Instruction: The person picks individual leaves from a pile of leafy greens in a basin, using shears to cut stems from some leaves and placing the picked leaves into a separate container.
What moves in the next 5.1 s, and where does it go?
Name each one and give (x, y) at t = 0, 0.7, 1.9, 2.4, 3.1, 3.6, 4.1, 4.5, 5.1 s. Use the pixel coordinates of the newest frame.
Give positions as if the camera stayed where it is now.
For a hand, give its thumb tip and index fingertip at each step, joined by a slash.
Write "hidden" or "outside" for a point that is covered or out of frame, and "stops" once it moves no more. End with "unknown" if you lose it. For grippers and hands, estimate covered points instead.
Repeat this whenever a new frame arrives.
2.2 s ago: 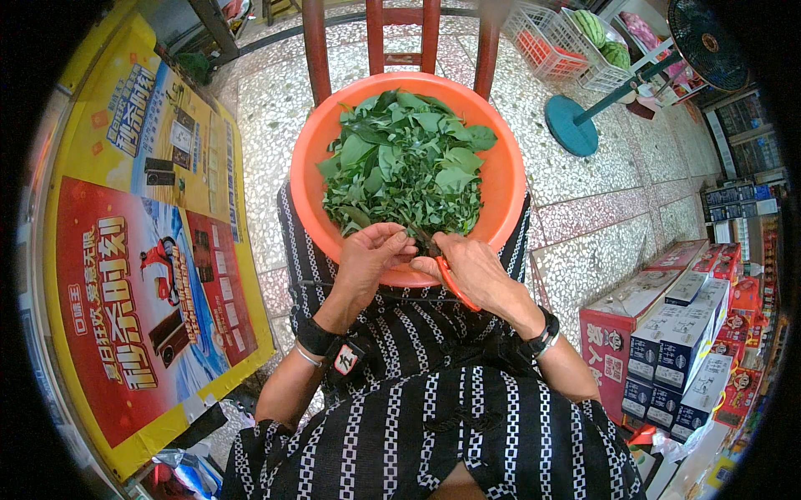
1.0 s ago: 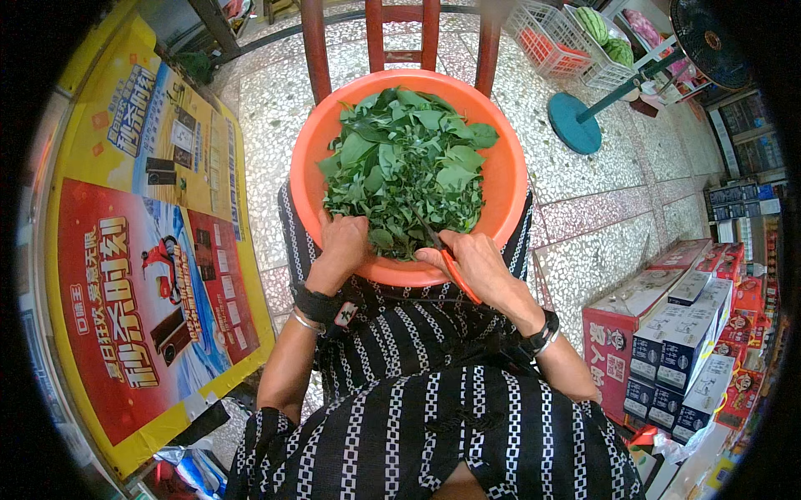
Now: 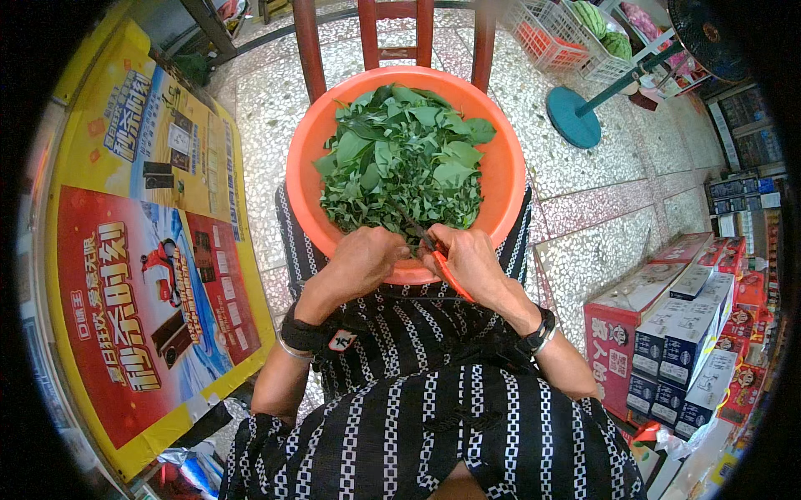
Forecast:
orange-handled shears: (438, 256) (447, 238) (452, 252) (444, 257) (434, 266) (437, 265) stops
small green leaf: (391, 234) (415, 227) (377, 213) (384, 224) (388, 221) (382, 218) (389, 227) (398, 232) (400, 236)
left hand: (402, 248)/(393, 254) (425, 243)/(427, 220) (367, 221)/(373, 222) (370, 228)/(374, 225) (376, 227)/(381, 224) (371, 222)/(375, 215) (374, 225)/(377, 219) (388, 232)/(391, 233) (388, 234)/(391, 235)
right hand: (423, 252)/(432, 245) (422, 232)/(421, 238) (418, 246)/(441, 234) (414, 256)/(442, 254) (398, 271)/(429, 246) (403, 271)/(433, 244) (408, 261)/(436, 250) (410, 262)/(440, 263) (407, 262)/(440, 264)

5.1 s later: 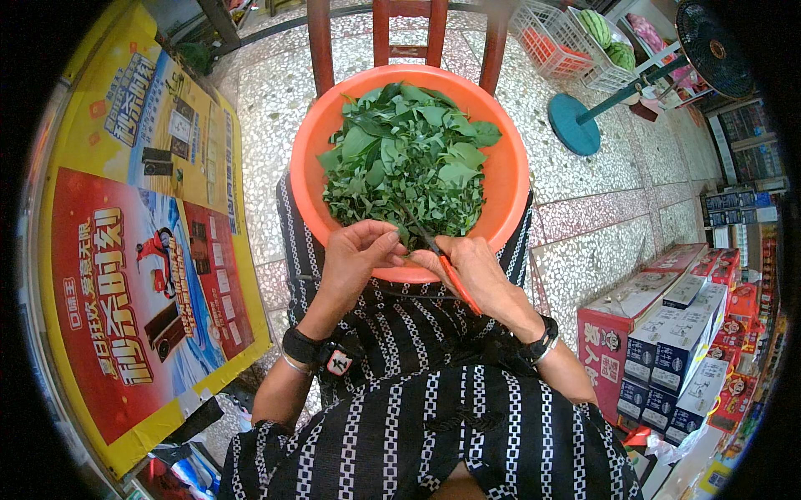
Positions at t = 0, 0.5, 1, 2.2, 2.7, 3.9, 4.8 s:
orange-handled shears: (443, 260) (438, 268) (448, 257) (458, 236) (450, 239) (450, 250) (448, 249)
pointed green leaf: hidden hidden hidden (423, 232) (420, 238) (419, 239) (415, 259)
left hand: (393, 232)/(396, 233) (391, 231)/(393, 230) (367, 194)/(360, 185) (388, 251)/(377, 223) (416, 249)/(421, 223) (418, 243)/(425, 243) (416, 254)/(426, 244)
right hand: (411, 260)/(443, 263) (404, 275)/(434, 257) (419, 252)/(448, 263) (433, 233)/(440, 248) (427, 233)/(425, 237) (425, 247)/(432, 248) (425, 244)/(426, 256)

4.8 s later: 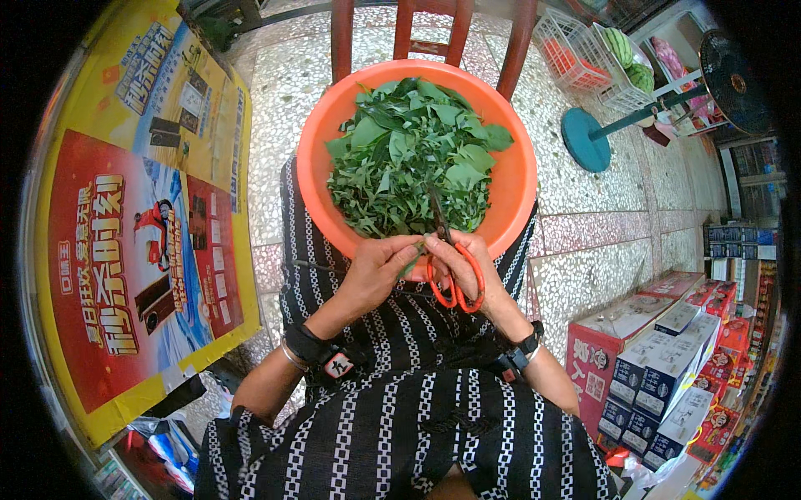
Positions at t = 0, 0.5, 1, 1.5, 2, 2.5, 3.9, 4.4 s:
orange-handled shears: (448, 250) (471, 234) (454, 260) (453, 258) (450, 261) (450, 257) (442, 271) (447, 265)
pointed green leaf: (414, 256) (420, 240) (392, 224) (399, 230) (396, 230) (396, 228) (402, 228) (395, 221)
left hand: (415, 251)/(427, 243) (408, 244)/(416, 248) (385, 224)/(391, 226) (389, 233)/(393, 236) (391, 230)/(396, 230) (391, 226)/(398, 219) (390, 227)/(392, 222) (385, 224)/(387, 217)
right hand: (426, 242)/(425, 254) (449, 221)/(448, 233) (427, 251)/(451, 245) (418, 248)/(443, 247) (417, 261)/(446, 257) (418, 261)/(446, 257) (408, 274)/(438, 251) (415, 262)/(446, 257)

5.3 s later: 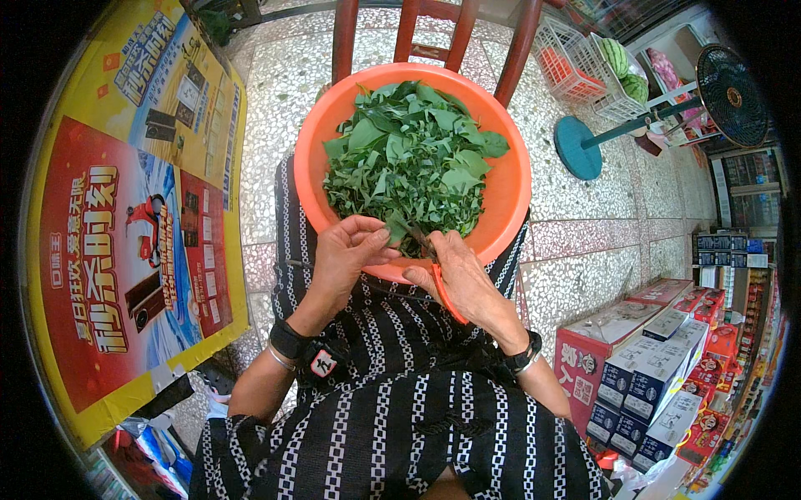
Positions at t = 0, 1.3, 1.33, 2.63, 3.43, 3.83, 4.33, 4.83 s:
left hand: (384, 230)/(384, 226) (381, 225)/(382, 221) (382, 225)/(383, 221) (390, 240)/(392, 241) (384, 227)/(386, 227) (391, 229)/(394, 227) (380, 213)/(376, 195) (380, 194)/(371, 187)
right hand: (405, 276)/(435, 254) (412, 264)/(442, 251) (410, 268)/(440, 251) (406, 268)/(438, 268) (400, 276)/(431, 255) (402, 271)/(430, 254) (418, 250)/(439, 258) (415, 254)/(442, 262)

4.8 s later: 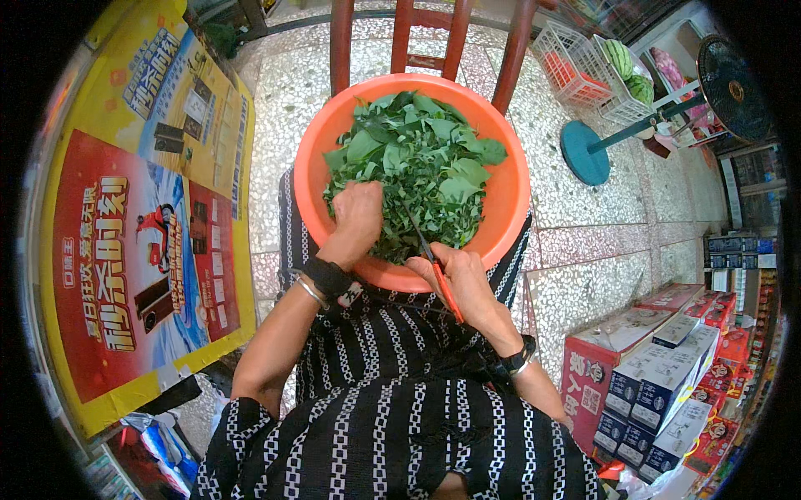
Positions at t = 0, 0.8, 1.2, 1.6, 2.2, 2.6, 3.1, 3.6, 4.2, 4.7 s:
narrow green leaf piece: hidden (385, 207) (385, 206) (404, 231) (405, 241) (395, 226) (399, 237) (402, 237) (388, 226) (401, 230)
left hand: (380, 203)/(370, 197) (377, 217)/(378, 218) (375, 218)/(379, 216) (390, 237)/(395, 235) (393, 241)/(397, 239) (387, 229)/(390, 227) (392, 238)/(396, 235) (389, 236)/(391, 231) (377, 225)/(378, 222) (390, 238)/(392, 225)
right hand: (409, 263)/(437, 270) (417, 262)/(437, 267) (407, 278)/(437, 257) (406, 269)/(436, 271) (407, 276)/(433, 268) (414, 268)/(439, 264) (412, 266)/(439, 274) (402, 282)/(432, 269) (401, 280)/(431, 265) (410, 267)/(438, 277)

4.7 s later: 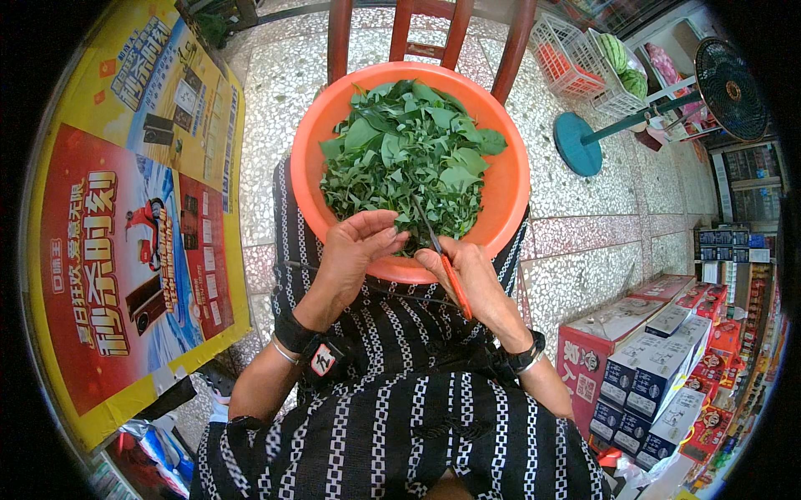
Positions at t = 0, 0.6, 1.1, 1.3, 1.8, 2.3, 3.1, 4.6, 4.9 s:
left hand: (392, 228)/(393, 215) (389, 223)/(382, 197) (359, 211)/(366, 176) (359, 232)/(367, 218) (368, 220)/(379, 190) (357, 184)/(375, 172) (378, 216)/(379, 210) (380, 222)/(380, 217) (376, 222)/(376, 217)

